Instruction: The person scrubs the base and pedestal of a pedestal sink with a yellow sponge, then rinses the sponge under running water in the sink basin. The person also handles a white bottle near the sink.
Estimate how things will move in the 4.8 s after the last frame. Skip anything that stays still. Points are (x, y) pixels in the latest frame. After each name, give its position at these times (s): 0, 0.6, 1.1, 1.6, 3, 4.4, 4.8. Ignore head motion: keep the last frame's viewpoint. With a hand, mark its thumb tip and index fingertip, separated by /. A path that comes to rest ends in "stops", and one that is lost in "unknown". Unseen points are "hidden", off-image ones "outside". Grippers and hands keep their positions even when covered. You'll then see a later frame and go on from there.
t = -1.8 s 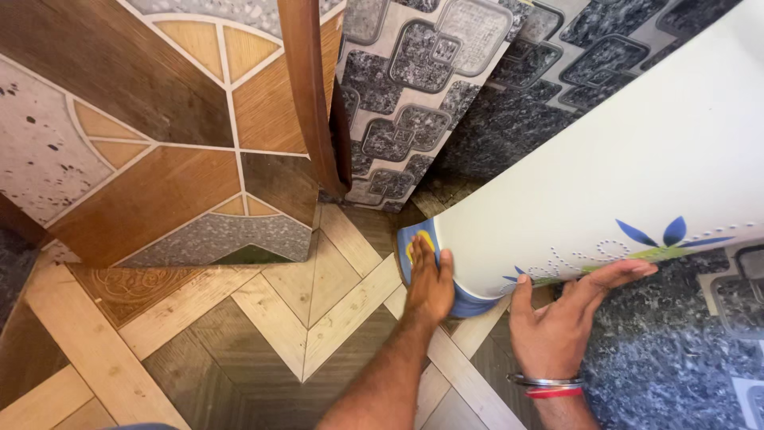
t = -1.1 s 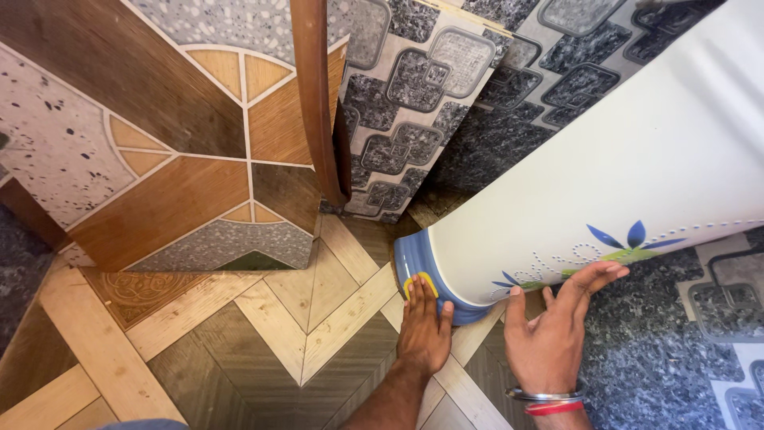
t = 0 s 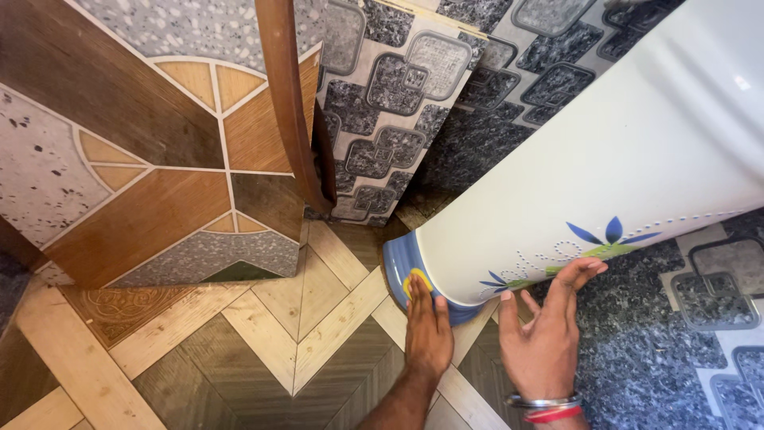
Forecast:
yellow sponge: (417, 282) (403, 241) (403, 266) (398, 258) (414, 290) (428, 271) (429, 278)
left hand: (441, 294)/(416, 274) (422, 251)/(401, 236) (420, 272)/(399, 258) (410, 267)/(392, 253) (442, 322)/(413, 283) (456, 306)/(425, 265) (456, 311)/(422, 273)
right hand: (506, 290)/(596, 250) (501, 292)/(603, 251) (497, 290)/(598, 248) (491, 292)/(598, 250) (490, 285)/(597, 246) (491, 295)/(520, 267) (484, 293)/(509, 265)

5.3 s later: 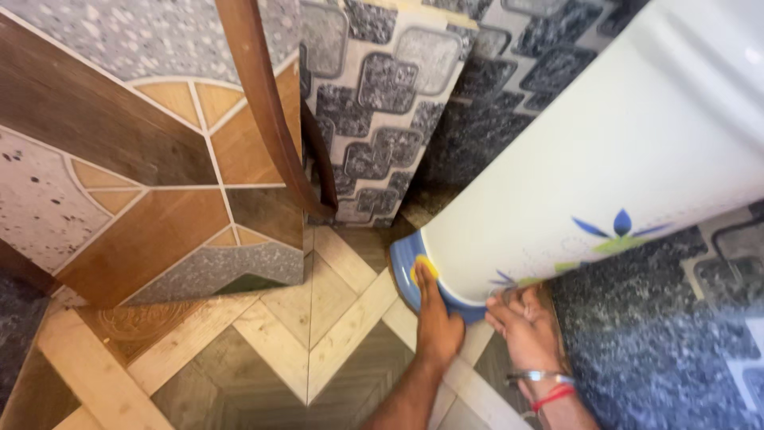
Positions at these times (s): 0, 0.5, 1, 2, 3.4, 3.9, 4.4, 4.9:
yellow sponge: (424, 269) (408, 244) (420, 281) (407, 246) (409, 287) (393, 264) (399, 265) (406, 286)
left hand: (450, 312)/(421, 263) (422, 280)/(403, 235) (435, 323)/(414, 275) (425, 279)/(403, 238) (429, 339)/(409, 282) (418, 307)/(394, 257) (429, 301)/(398, 258) (431, 328)/(401, 281)
right hand: (489, 304)/(508, 273) (486, 310)/(515, 278) (481, 309)/(512, 279) (475, 321)/(525, 280) (473, 318)/(519, 277) (476, 321)/(521, 278) (481, 319)/(522, 268) (478, 313)/(518, 272)

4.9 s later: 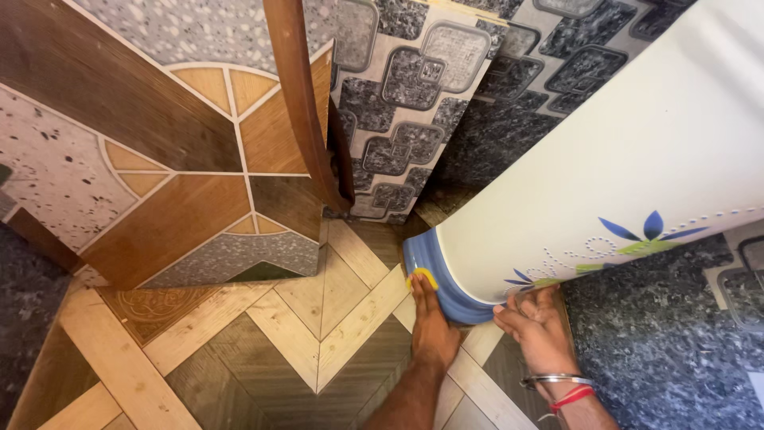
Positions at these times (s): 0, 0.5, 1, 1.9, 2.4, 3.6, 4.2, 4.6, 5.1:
yellow sponge: (423, 279) (411, 253) (421, 288) (428, 266) (432, 246) (480, 302) (477, 312) (521, 343) (539, 330)
left hand: (446, 324)/(417, 274) (422, 280)/(402, 246) (439, 326)/(413, 284) (449, 309)/(430, 259) (457, 278)/(433, 234) (473, 314)/(473, 311) (509, 323)/(508, 297) (515, 310)/(488, 251) (513, 308)/(492, 246)
right hand: (497, 311)/(541, 273) (499, 312)/(532, 270) (499, 310)/(543, 279) (496, 307)/(523, 275) (499, 313)/(538, 279) (504, 316)/(476, 315) (494, 323)/(489, 316) (526, 346)/(539, 345) (527, 322)/(549, 328)

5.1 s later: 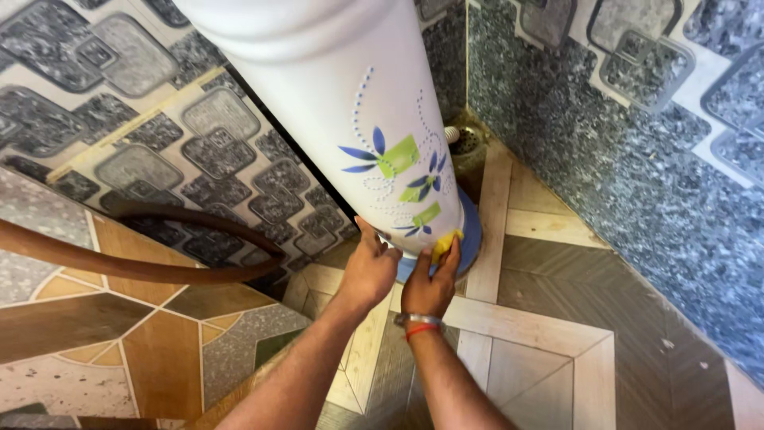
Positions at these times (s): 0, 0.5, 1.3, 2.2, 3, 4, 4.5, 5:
yellow sponge: (446, 244) (469, 222) (476, 235) (469, 257) (461, 253) (456, 236) (473, 202) (477, 206)
left hand: (396, 252)/(355, 217) (392, 254)/(387, 220) (408, 244)/(366, 212) (414, 252)/(361, 213) (411, 260)/(359, 220) (398, 251)/(381, 209) (395, 245)/(388, 209) (393, 250)/(377, 211)
right hand: (428, 247)/(458, 233) (469, 227)/(466, 212) (475, 237)/(483, 223) (459, 263)/(470, 251) (453, 261)/(466, 246) (438, 244)/(462, 224) (474, 213)/(473, 193) (481, 213)/(479, 194)

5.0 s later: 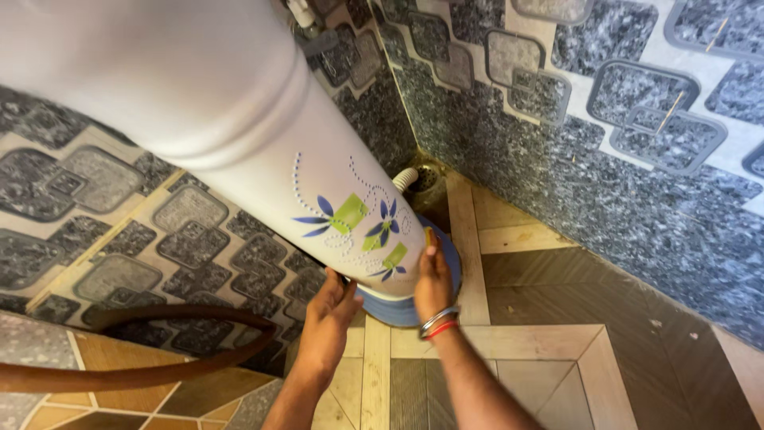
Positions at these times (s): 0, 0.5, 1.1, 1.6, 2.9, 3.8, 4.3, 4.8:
yellow sponge: (429, 239) (441, 265) (440, 292) (451, 278) (449, 268) (412, 207) (430, 229) (449, 253)
left hand: (356, 296)/(338, 263) (362, 291)/(348, 268) (365, 290)/(335, 264) (380, 280)/(327, 254) (381, 289)/(320, 261) (374, 304)/(323, 260) (373, 301)/(328, 255) (389, 265)/(320, 260)
right hand: (432, 244)/(429, 227) (429, 283)/(443, 260) (423, 314)/(443, 287) (444, 294)/(457, 274) (445, 283)/(447, 263) (412, 202)/(408, 223) (430, 206)/(423, 216) (447, 257)/(441, 247)

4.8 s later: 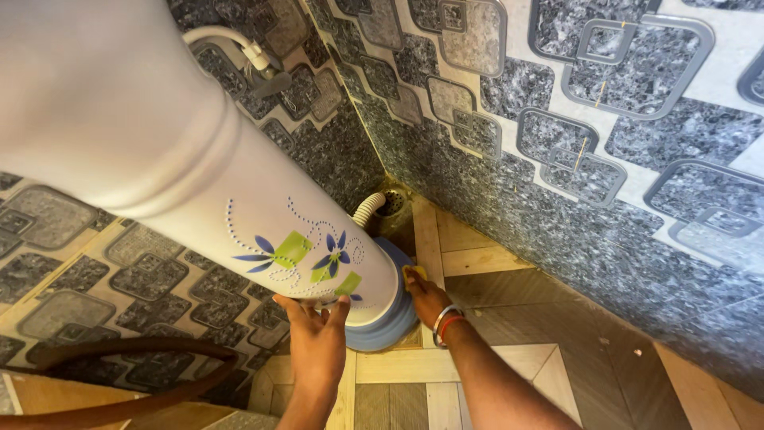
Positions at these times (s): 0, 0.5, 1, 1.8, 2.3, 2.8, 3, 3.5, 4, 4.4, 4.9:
yellow sponge: (414, 275) (413, 268) (406, 258) (396, 244) (405, 248) (395, 254) (390, 257) (376, 265) (379, 289) (367, 286) (379, 278)
left hand: (343, 295)/(277, 293) (350, 309)/(277, 297) (343, 328)/(281, 288) (332, 331)/(283, 281) (334, 338)/(281, 291) (323, 339)/(275, 295) (325, 333)/(276, 296) (319, 330)/(266, 301) (315, 331)/(266, 301) (315, 335)/(266, 301) (321, 333)/(260, 303)
right hand: (411, 279)/(407, 269) (410, 278)/(405, 260) (391, 248)/(391, 240) (396, 254)/(394, 236) (404, 256)/(402, 242) (396, 270)/(396, 261) (392, 269)/(393, 259) (374, 274)/(373, 256) (375, 302)/(382, 279) (364, 295)/(370, 274) (373, 290)/(378, 270)

